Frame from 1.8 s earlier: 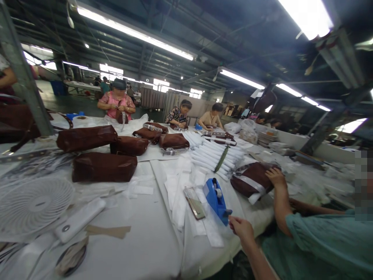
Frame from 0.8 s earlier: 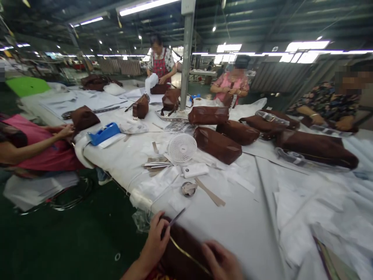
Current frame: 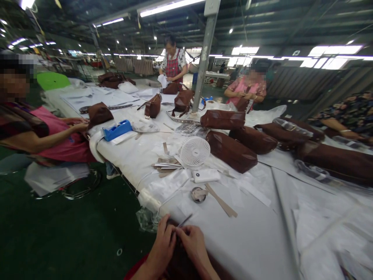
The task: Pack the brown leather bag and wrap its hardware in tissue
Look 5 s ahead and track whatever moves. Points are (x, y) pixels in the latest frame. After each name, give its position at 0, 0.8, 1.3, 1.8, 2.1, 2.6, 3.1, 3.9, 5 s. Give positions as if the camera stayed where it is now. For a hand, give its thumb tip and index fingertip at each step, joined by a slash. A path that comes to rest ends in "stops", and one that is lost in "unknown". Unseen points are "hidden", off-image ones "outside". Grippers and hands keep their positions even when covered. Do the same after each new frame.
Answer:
brown leather bag with gold zipper and buckle: (181, 261) (181, 256) (177, 256) (176, 256) (181, 252) (178, 259) (178, 257) (182, 259) outside
narrow tissue zipper-pull wrap: (184, 221) (186, 226) (185, 225) (182, 224) (178, 218) (185, 228) (186, 230) (189, 232) (192, 240)
left hand: (172, 233)/(176, 230) (172, 233)/(177, 228) (173, 231)/(176, 233) (173, 230)/(173, 234) (171, 227)/(173, 233) (171, 232)/(175, 235) (172, 231)/(172, 219) (174, 248)/(183, 237) unknown
right hand: (177, 226)/(179, 238) (177, 226)/(179, 234) (179, 230)/(179, 235) (178, 233)/(176, 234) (188, 221)/(185, 226) (176, 229)/(177, 226) (180, 227)/(179, 230) (182, 227)/(182, 228) (200, 264)/(196, 256)

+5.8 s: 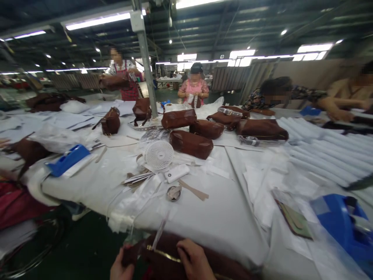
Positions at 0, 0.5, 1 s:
brown leather bag with gold zipper and buckle: (184, 261) (167, 256) (176, 259)
right hand: (180, 248)/(175, 251) (180, 234)/(175, 228) (177, 230)/(173, 228)

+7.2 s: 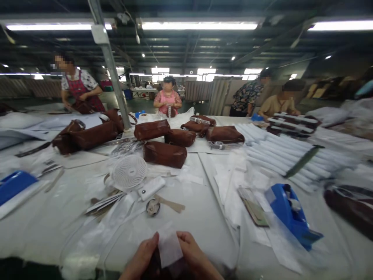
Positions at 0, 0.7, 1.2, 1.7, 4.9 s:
brown leather bag with gold zipper and buckle: (170, 271) outside outside outside hidden
white tissue sheet: (170, 247) (170, 253) (170, 258) (183, 243) hidden

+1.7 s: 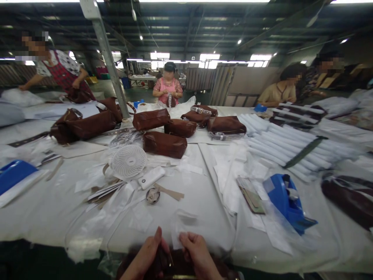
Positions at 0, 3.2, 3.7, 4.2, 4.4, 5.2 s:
brown leather bag with gold zipper and buckle: (178, 268) hidden outside outside outside outside
white tissue sheet: (183, 229) hidden hidden (191, 248) (212, 265) outside
right hand: (180, 229)/(183, 243) (150, 201)/(147, 191) (155, 194)/(153, 189) (199, 229)/(193, 248) (217, 264)/(210, 264) (226, 277)/(216, 278)

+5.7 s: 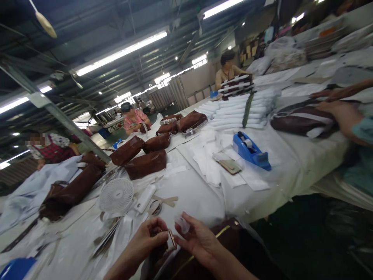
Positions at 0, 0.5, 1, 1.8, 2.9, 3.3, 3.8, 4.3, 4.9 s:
brown leather bag with gold zipper and buckle: (204, 255) (212, 254) (209, 256) (208, 260) (206, 256) (192, 251) (173, 244) (155, 238) (160, 239)
white tissue sheet: (182, 226) (182, 224) (189, 220) (184, 227) (173, 234) (165, 228) (155, 220) (144, 211) (155, 205)
left hand: (171, 231)/(165, 229) (183, 238)/(182, 249) (180, 247)/(175, 267) (179, 247)/(175, 266) (170, 239)/(166, 224) unknown
right hand: (182, 213)/(183, 215) (184, 210)/(183, 211) (182, 216)/(180, 221) (179, 219)/(177, 232) (170, 223)/(167, 244) unknown

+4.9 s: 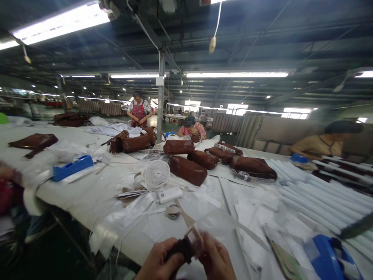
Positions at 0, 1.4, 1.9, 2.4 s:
brown leather bag with gold zipper and buckle: (181, 255) hidden hidden (139, 245)
white tissue sheet: (213, 229) hidden hidden (122, 215)

